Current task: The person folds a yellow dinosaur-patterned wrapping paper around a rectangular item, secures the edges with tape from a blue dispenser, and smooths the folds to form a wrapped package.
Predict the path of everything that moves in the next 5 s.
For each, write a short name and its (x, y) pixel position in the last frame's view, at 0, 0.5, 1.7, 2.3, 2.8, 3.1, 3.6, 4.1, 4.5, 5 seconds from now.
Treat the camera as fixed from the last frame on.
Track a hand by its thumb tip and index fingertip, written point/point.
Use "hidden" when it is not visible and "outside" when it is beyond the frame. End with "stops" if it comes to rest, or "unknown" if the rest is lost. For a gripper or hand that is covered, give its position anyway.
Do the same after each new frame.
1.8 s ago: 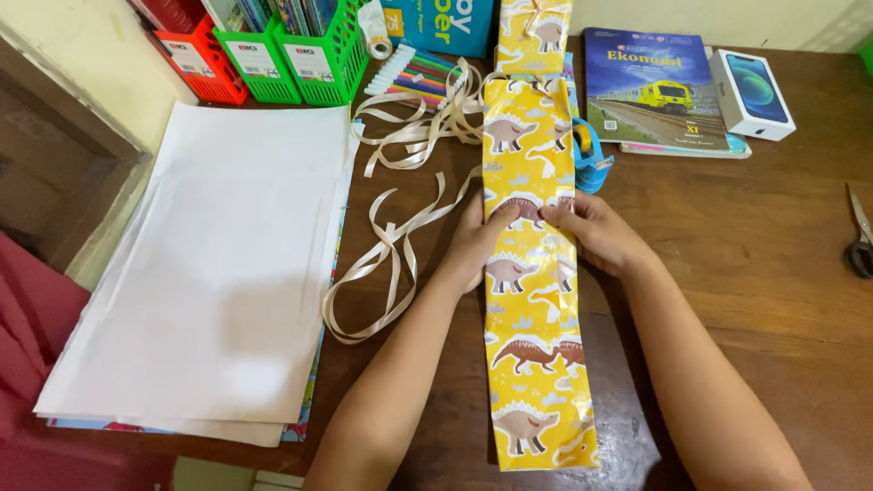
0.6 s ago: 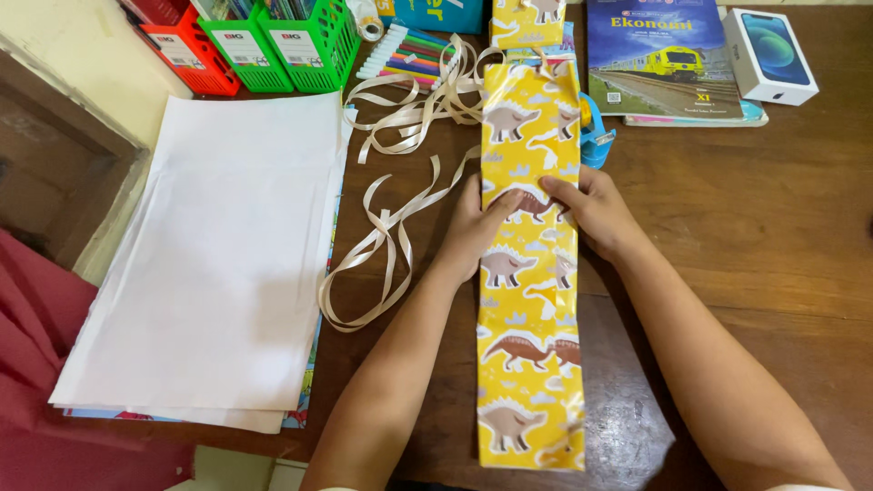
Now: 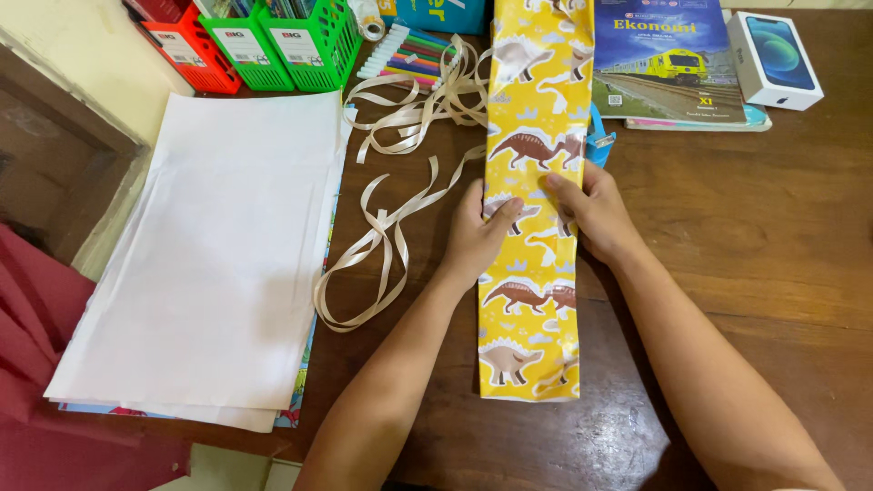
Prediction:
yellow dinosaur wrapping paper: (533, 194) (534, 173) (527, 145) (519, 175) (531, 200) (529, 241) (541, 277) (548, 298) (548, 309) (550, 319)
left hand: (521, 199)/(512, 190) (531, 217)/(508, 185) (514, 201)/(505, 184) (510, 194)/(507, 175) (516, 199)/(516, 180) (500, 191)/(501, 172) (513, 199)/(514, 184) (510, 198)/(514, 187) (523, 212)/(525, 195) (531, 226)/(525, 205)
right hand: (547, 175)/(544, 168) (547, 181)/(544, 160) (532, 209)/(539, 145) (539, 203)/(525, 188) (548, 197)/(533, 184) (538, 219)/(524, 211) (547, 190)/(531, 187) (544, 193)/(532, 188) (546, 172)/(535, 173) (579, 138)/(571, 154)

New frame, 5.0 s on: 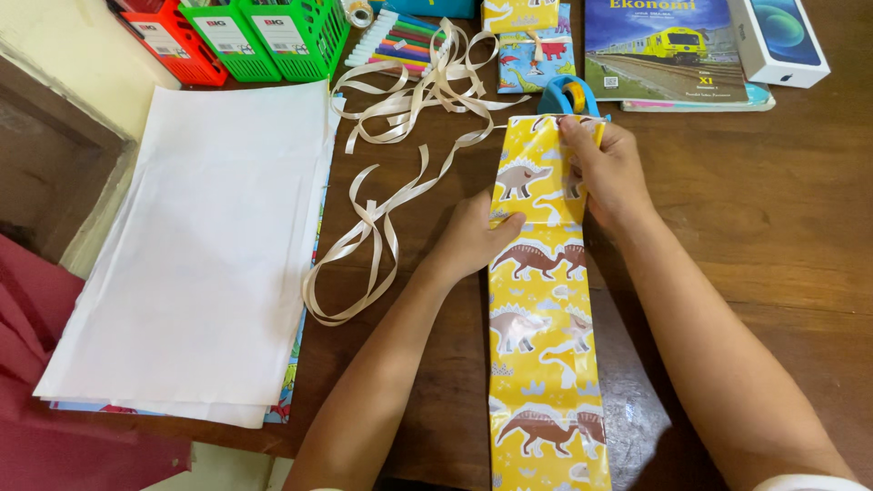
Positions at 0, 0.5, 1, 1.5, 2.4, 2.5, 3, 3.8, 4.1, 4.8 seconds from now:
yellow dinosaur wrapping paper: (543, 314) (543, 317) (538, 302) (543, 275) (528, 259) (535, 251) (583, 230) (573, 236) (556, 236) (507, 202)
cream satin ribbon: (386, 183) (386, 183) (386, 183) (386, 183) (382, 107) (375, 111) (373, 124) (371, 119) (378, 108) (361, 167)
blue tape dispenser: (572, 101) (572, 101) (572, 101) (572, 101) (572, 101) (572, 101) (548, 113) (561, 120) stops
left hand: (522, 218)/(515, 197) (523, 219)/(523, 195) (513, 198)/(512, 186) (500, 182)/(505, 174) (392, 133)/(380, 125) (394, 142)/(386, 135) (511, 143)/(508, 112) (445, 116)/(439, 125) (392, 144)/(363, 102) (488, 208)/(460, 156)
right hand: (569, 127)/(561, 144) (593, 111)/(569, 125) (538, 169)/(529, 163) (556, 188)/(544, 172) (557, 191)/(543, 159) (568, 182)/(553, 149) (624, 161)/(610, 124) (591, 164)/(578, 129) (561, 161)/(556, 136) (527, 173)/(531, 132)

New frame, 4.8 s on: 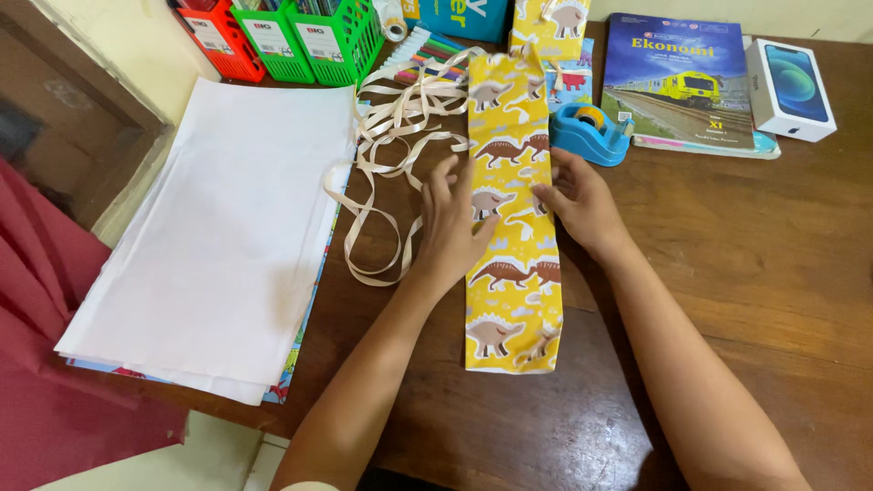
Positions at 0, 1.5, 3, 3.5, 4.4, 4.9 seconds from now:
yellow dinosaur wrapping paper: (513, 211) (490, 210) stops
left hand: (494, 215)/(473, 164) (518, 361)/(494, 310) (475, 348)/(463, 315) (476, 353)/(467, 304) stops
right hand: (535, 186)/(542, 148) (534, 319)/(509, 295) (500, 296)/(507, 282) (497, 293)/(505, 279) (485, 391)/(485, 315) (498, 358)/(518, 285)

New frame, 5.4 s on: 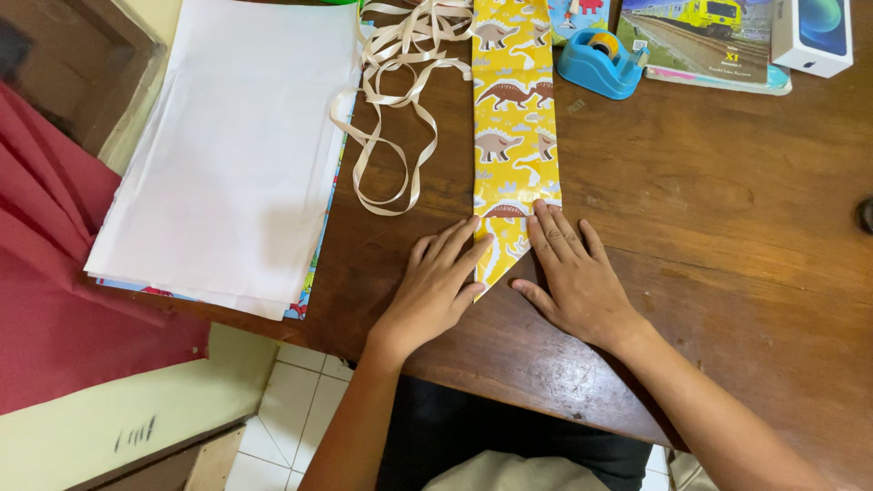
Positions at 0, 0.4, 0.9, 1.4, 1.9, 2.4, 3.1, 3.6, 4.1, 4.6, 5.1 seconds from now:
yellow dinosaur wrapping paper: (516, 140) (517, 140) (515, 140) (517, 140) (519, 143) (523, 128) (521, 123) (522, 117) (521, 111) (524, 105) (527, 111)
left hand: (482, 286)/(488, 238) (478, 292)/(487, 244) (477, 297)/(488, 245) (479, 303)/(489, 246) (501, 305)/(492, 245) (495, 238)/(490, 230) (494, 180)/(485, 177) (497, 166)/(483, 157) (496, 160)/(480, 150) (500, 167)/(482, 139) (475, 143)/(504, 159)
right hand: (514, 285)/(535, 216) (515, 283)/(534, 217) (543, 253)/(539, 232) (544, 248)/(538, 236) (548, 242)/(543, 230) (557, 230)/(558, 223) (553, 187)/(558, 181) (539, 177)/(552, 175) (539, 167)/(550, 167) (539, 159)/(549, 159) (554, 199)/(552, 200)

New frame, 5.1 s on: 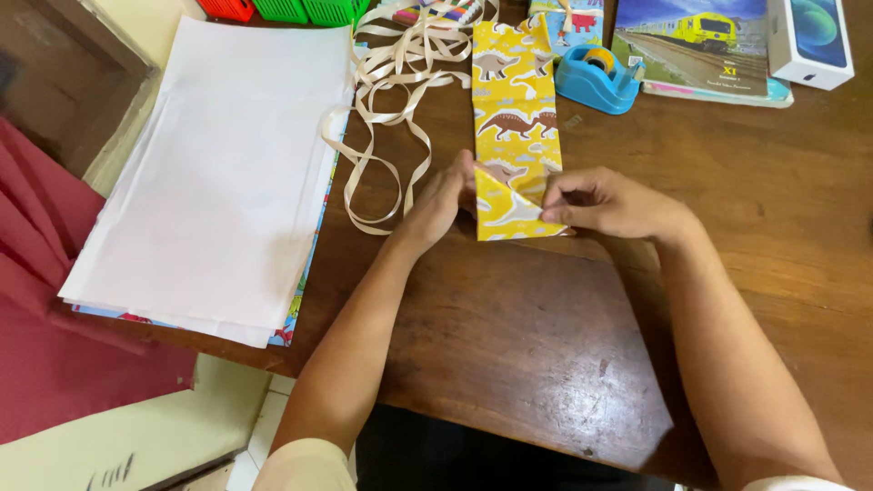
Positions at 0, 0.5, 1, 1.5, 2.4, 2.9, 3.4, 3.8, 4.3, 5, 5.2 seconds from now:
yellow dinosaur wrapping paper: (518, 131) (518, 173) (517, 170) (520, 172) (520, 171) (520, 168) (520, 173) (521, 175) (516, 146) (520, 127) (520, 123)
left hand: (467, 164)/(496, 179) (508, 233)/(506, 215) (507, 231)/(506, 211) (502, 234)/(509, 212) (491, 232)/(506, 218) (477, 234)/(505, 219) (482, 230)/(505, 219) (484, 225)/(502, 215) (487, 190)/(500, 192) (495, 193)/(481, 178) (495, 192)/(480, 171)
right hand: (548, 219)/(547, 220) (550, 267)/(544, 259) (530, 224)/(536, 201) (549, 237)/(572, 197) (555, 226)/(573, 197) (550, 217)/(570, 188) (571, 265)/(564, 248) (542, 304)/(517, 265) (533, 254)/(530, 244) (537, 182)/(541, 175) (537, 182)/(541, 172)

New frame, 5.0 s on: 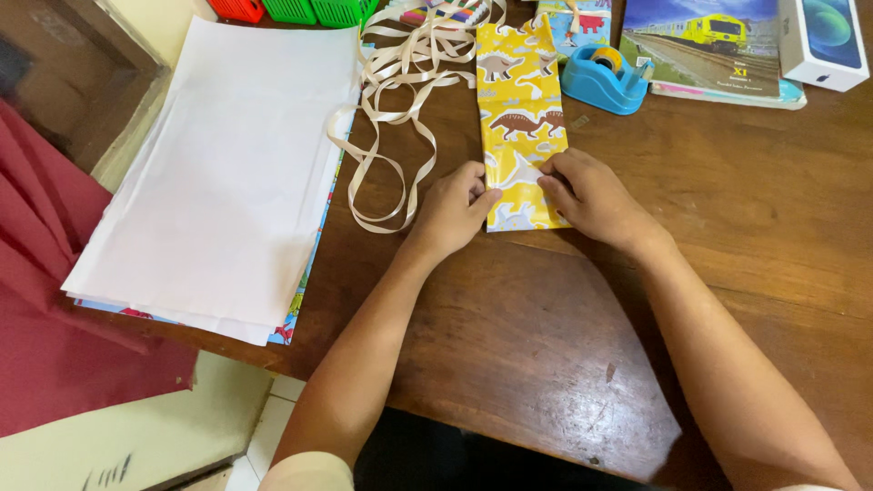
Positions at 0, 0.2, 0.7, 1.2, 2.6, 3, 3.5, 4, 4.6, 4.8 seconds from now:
left hand: (499, 193)/(486, 178) (499, 192)/(484, 172) (505, 196)/(494, 163) (512, 202)/(505, 151) (513, 198)/(494, 157) (509, 194)/(497, 157) (497, 199)/(480, 176) (494, 209)/(478, 186) (513, 196)/(503, 154) (510, 198)/(500, 155)
right hand: (541, 181)/(545, 175) (541, 182)/(546, 172) (539, 182)/(553, 162) (540, 181)/(549, 155) (538, 179)/(552, 154) (518, 192)/(508, 158) (521, 192)/(511, 158) (522, 191)/(514, 156) (524, 191)/(510, 160) (534, 201)/(515, 165)

